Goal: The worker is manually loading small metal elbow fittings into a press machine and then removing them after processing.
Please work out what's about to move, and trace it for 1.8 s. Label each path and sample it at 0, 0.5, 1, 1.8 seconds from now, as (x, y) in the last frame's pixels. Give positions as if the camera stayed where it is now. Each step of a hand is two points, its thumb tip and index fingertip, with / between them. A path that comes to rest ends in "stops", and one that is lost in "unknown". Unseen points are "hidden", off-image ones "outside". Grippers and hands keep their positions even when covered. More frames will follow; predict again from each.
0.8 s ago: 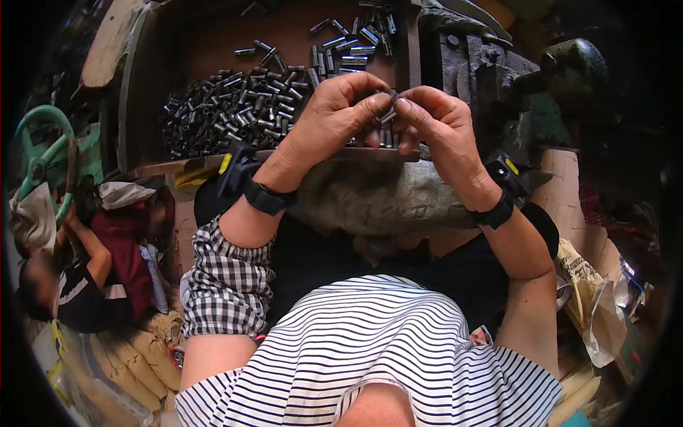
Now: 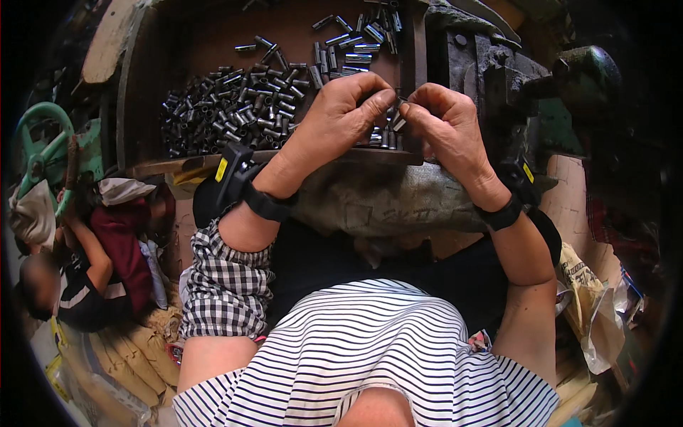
small metal elbow fitting: (399, 117) (391, 109) (413, 91) hidden
left hand: (393, 97)/(392, 94) (393, 94)/(390, 102) (344, 69)/(347, 66) (314, 76)/(323, 68)
right hand: (405, 108)/(407, 118) (397, 113)/(397, 118) (421, 107)/(433, 94) (362, 78)/(356, 72)

